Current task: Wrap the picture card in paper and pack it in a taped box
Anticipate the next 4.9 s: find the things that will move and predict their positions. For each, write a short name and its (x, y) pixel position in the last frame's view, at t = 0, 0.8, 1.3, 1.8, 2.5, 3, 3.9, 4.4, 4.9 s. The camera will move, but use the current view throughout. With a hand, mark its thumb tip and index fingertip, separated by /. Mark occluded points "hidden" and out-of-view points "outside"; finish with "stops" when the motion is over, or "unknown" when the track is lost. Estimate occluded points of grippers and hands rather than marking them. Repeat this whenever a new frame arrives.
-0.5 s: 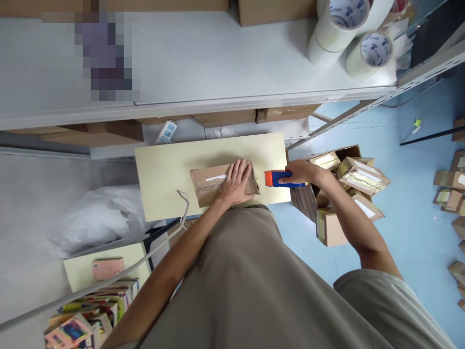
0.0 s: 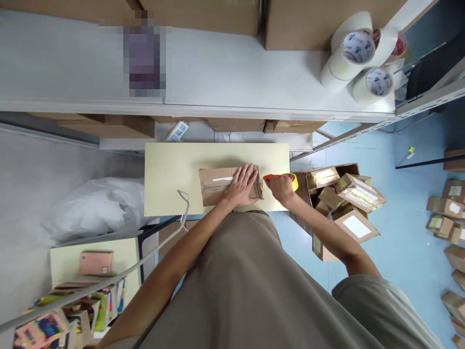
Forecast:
small brown cardboard box: (230, 184) (231, 185) (216, 182) (198, 189) (198, 189) (213, 182) (232, 185) (239, 183) (271, 222)
orange and blue tape dispenser: (281, 180) (265, 173) (251, 171) (233, 96) (224, 78) stops
left hand: (258, 198)/(257, 171) (207, 186)/(206, 185) (188, 181)/(188, 178) (178, 137)/(170, 110) (180, 174)/(174, 167) (193, 184)/(194, 185) (206, 205)/(210, 203) (218, 207)/(219, 208) (238, 219)/(240, 217)
right hand: (269, 187)/(271, 186) (260, 170)/(265, 181) (245, 170)/(251, 177) (224, 116)/(232, 103) (233, 158)/(247, 144) (239, 179)/(245, 183) (258, 202)/(254, 197) (265, 195)/(263, 194) (298, 225)/(294, 222)

